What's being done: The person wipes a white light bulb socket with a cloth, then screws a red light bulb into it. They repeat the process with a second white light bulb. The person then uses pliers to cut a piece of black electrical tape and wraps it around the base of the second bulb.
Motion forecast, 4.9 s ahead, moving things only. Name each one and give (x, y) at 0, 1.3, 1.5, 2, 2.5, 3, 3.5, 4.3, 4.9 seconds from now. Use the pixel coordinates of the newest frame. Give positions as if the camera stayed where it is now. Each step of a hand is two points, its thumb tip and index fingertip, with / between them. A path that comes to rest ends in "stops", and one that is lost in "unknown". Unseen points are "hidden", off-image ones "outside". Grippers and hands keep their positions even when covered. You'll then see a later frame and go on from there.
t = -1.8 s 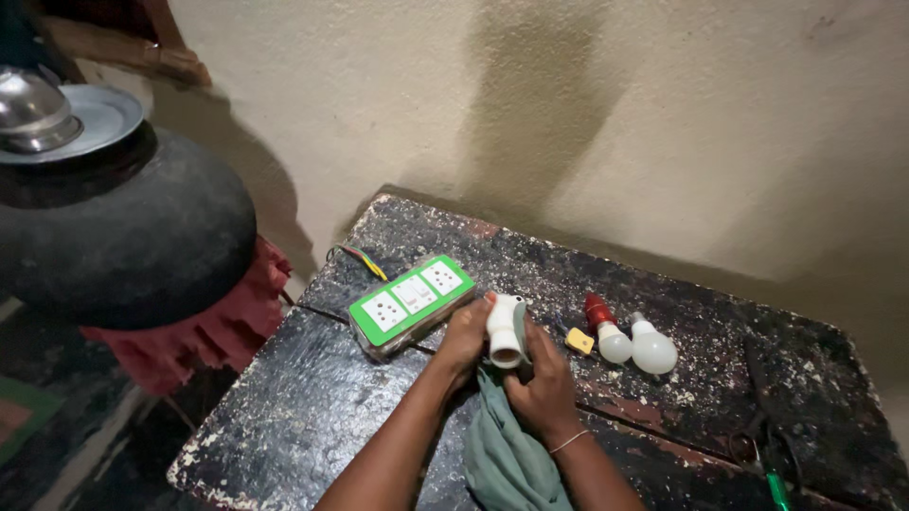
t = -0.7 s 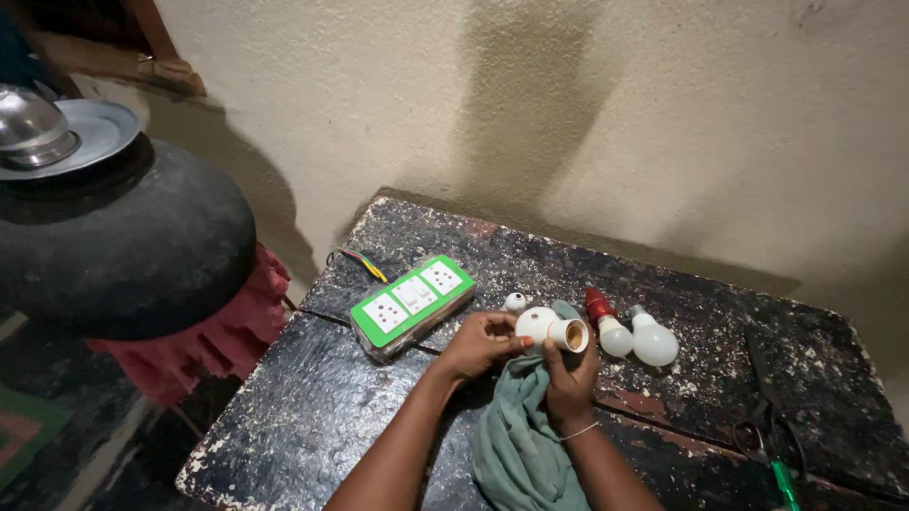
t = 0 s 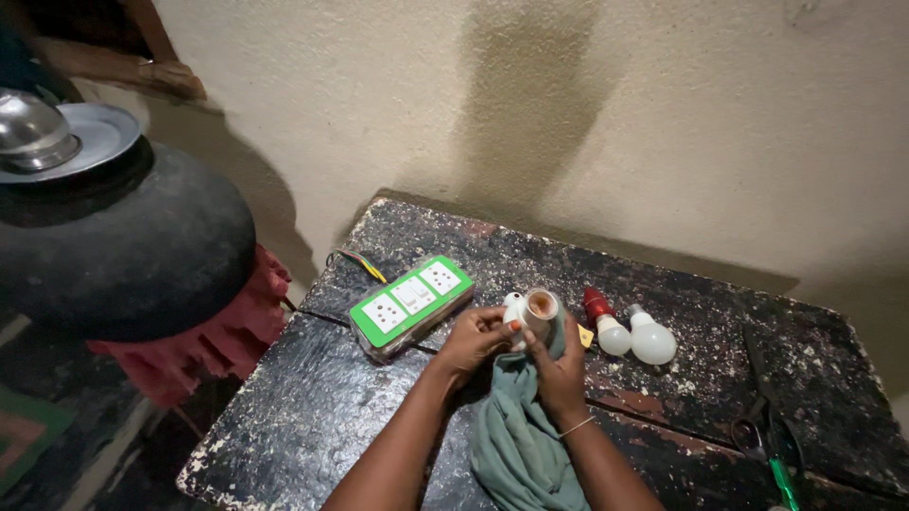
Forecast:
white angled bulb socket with round base: (535, 315) (511, 299) (507, 299) (516, 300) (500, 304) (497, 328) (488, 302) (526, 328) (535, 336)
gray-green cloth: (520, 437) (513, 436) (515, 438) (512, 441) (512, 435) (506, 434) (504, 448) (506, 430) (506, 430)
left hand: (517, 325)/(523, 318) (499, 311)/(506, 303) (495, 310)/(505, 302) (500, 311)/(509, 306) (479, 298)/(499, 292) (488, 304)/(503, 308) (469, 295)/(483, 288) (493, 306)/(500, 319) (507, 338)/(509, 282)
right hand: (529, 335)/(544, 309) (519, 340)/(522, 317) (524, 336)/(528, 317) (511, 347)/(514, 324) (516, 338)/(524, 315) (502, 356)/(515, 312) (482, 387)/(473, 368) (530, 336)/(549, 309) (531, 332)/(549, 318)

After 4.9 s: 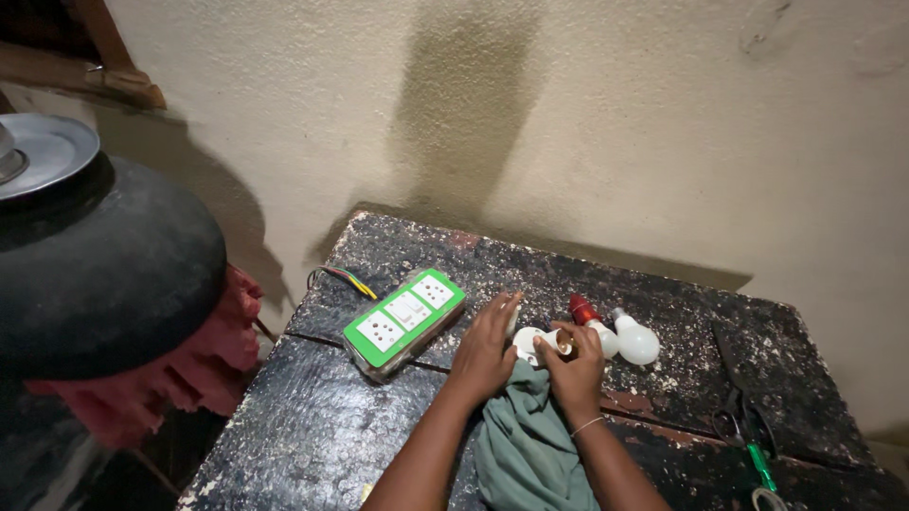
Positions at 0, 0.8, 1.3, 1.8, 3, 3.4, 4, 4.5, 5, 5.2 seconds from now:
white angled bulb socket with round base: (541, 343) (544, 319) stops
small white conical bulb socket: (513, 315) (496, 310) (475, 313) (483, 314) (505, 344) (517, 344) (516, 345) (500, 349) (502, 349) (508, 345)
gray-green cloth: (527, 441) (527, 441) (528, 437) (531, 419) (527, 454) (534, 452) (533, 456) (535, 452) (531, 462) (529, 460)
left hand: (516, 347)/(517, 292) (478, 302)/(491, 291) (457, 302)/(474, 296) (464, 303)/(475, 297) (495, 311)/(507, 332) (508, 320)/(517, 338) (509, 321)/(515, 341) (498, 315)/(502, 347) (498, 321)/(502, 352) (495, 315)/(496, 345)
right hand: (537, 341)/(553, 325) (548, 335)/(547, 356) (518, 364)/(531, 356) (563, 341)/(555, 338) (525, 380)/(524, 362) (519, 370)/(533, 353) (515, 369)/(529, 354) (512, 376)/(536, 355) (515, 374)/(521, 355) (516, 370)/(524, 358)

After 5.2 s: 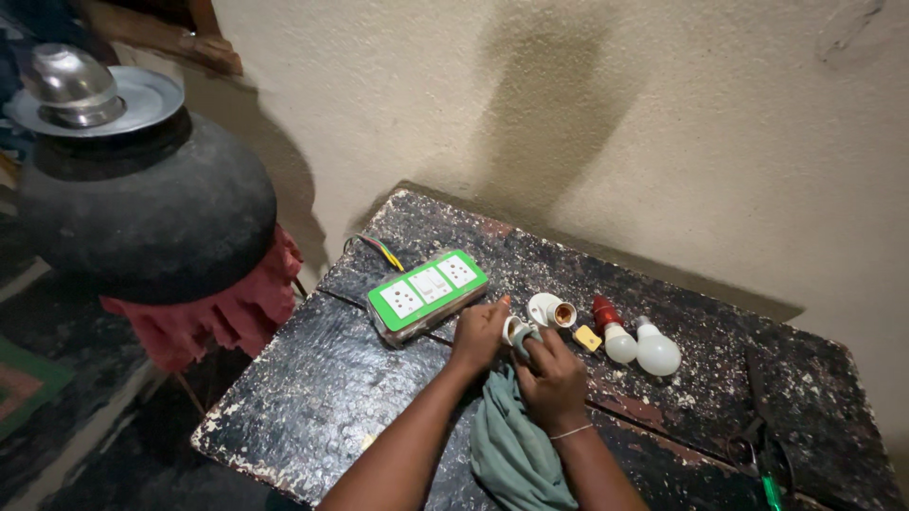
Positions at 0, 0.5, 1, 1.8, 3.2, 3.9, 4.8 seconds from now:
small white conical bulb socket: (514, 332) (512, 302) (512, 305) (528, 322) (516, 337) (523, 331) (513, 300)
gray-green cloth: (513, 439) (519, 409) (513, 410) (516, 414) (512, 413) stops
left hand: (504, 301)/(503, 331) (500, 293)/(517, 285) (510, 299)/(501, 301) (530, 331)/(535, 299) (510, 311)/(521, 329) (522, 303)/(538, 313) (518, 301)/(523, 301)
right hand: (515, 354)/(524, 343) (549, 351)/(560, 324) (508, 347)/(542, 320) (528, 346)/(552, 323) (533, 342)/(535, 321) (540, 339)/(544, 320) (514, 346)/(530, 327)

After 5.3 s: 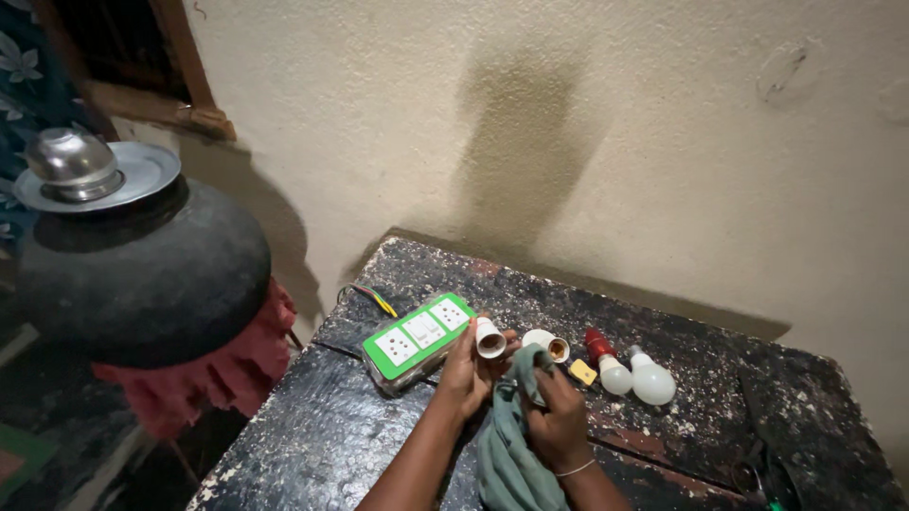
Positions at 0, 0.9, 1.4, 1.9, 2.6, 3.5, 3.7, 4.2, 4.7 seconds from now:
small white conical bulb socket: (489, 338) (508, 347) (511, 351) (504, 346) (514, 350) (507, 369) (503, 372) (509, 368) (503, 347)
gray-green cloth: (513, 443) (507, 452) (504, 451) (505, 452) (510, 456) (515, 460) (516, 461) (515, 460) (520, 442)
left hand: (468, 322)/(488, 317) (507, 337)/(510, 325) (504, 337)/(517, 334) (494, 332)/(510, 326) (507, 334)/(518, 329) (521, 374)/(513, 365) (523, 383)/(524, 362) (507, 381)/(511, 355) (523, 353)/(504, 327)
right hand: (526, 394)/(529, 366) (517, 402)/(525, 371) (519, 401)/(518, 376) (514, 402)/(516, 368) (520, 391)/(526, 369) (524, 396)/(516, 371) (513, 397)/(513, 374) (509, 392)/(512, 373) (546, 368)/(540, 358)

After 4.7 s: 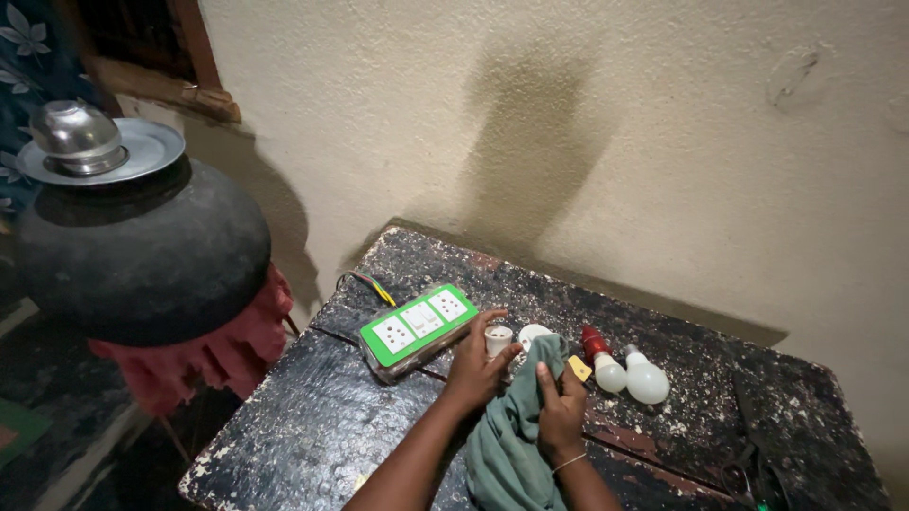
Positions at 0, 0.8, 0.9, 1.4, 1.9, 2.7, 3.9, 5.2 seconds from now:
small white conical bulb socket: (498, 341) (514, 344) (515, 345) (490, 323) (492, 362) (514, 351) (500, 327) (500, 327)
gray-green cloth: (511, 436) (509, 438) (510, 438) (513, 446) (515, 461) (516, 464) (501, 456) (501, 456)
red bulb socket: (594, 342) (594, 342) (594, 342) (594, 342) (594, 342) (594, 342) (594, 342) (525, 327)
smaller white light bulb: (609, 373) (609, 373) (609, 373) (609, 373) (609, 373) (609, 373) hidden (546, 361)
left hand: (518, 348)/(501, 321) (510, 336)/(521, 315) (517, 340)/(524, 317) (495, 331)/(480, 301) (512, 361)/(510, 350) (510, 368)/(513, 342) (503, 356)/(513, 344) (484, 324)/(497, 322)
right hand: (540, 364)/(535, 354) (515, 374)/(517, 362) (517, 376)/(521, 361) (528, 372)/(525, 362) (494, 399)/(498, 392) (495, 398)/(505, 400) (570, 372)/(590, 349) (529, 375)/(554, 357)

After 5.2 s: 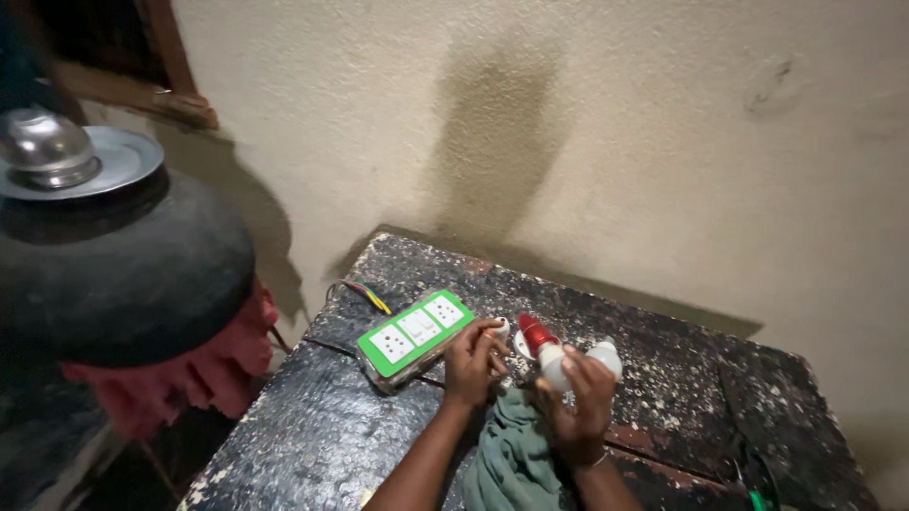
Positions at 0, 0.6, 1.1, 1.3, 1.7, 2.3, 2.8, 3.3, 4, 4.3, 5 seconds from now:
red bulb socket: (534, 334) (495, 363) (499, 372) (498, 374) (479, 355) (483, 355) (498, 364) (497, 354) (500, 360) stops
smaller white light bulb: (555, 366) (520, 391) (516, 401) (513, 404) (543, 385) (535, 370) (537, 373) (557, 377) (538, 383) (532, 380) (522, 388)
left hand: (489, 330)/(501, 328) (489, 336)/(491, 349) (496, 342)/(492, 357) (493, 347)/(487, 362) (470, 326)/(478, 341) (474, 324)/(482, 340) (489, 340)/(487, 351) (485, 333)/(499, 341) (492, 338)/(506, 342) (497, 332)/(505, 350) (492, 334)/(499, 357)
right hand: (539, 381)/(564, 362) (505, 402)/(522, 368) (498, 408)/(515, 384) (495, 412)/(513, 385) (527, 387)/(540, 368) (521, 385)/(538, 352) (528, 385)/(544, 359) (540, 385)/(568, 365) (525, 392)/(542, 368) (522, 390)/(532, 367) (514, 401)/(523, 369)

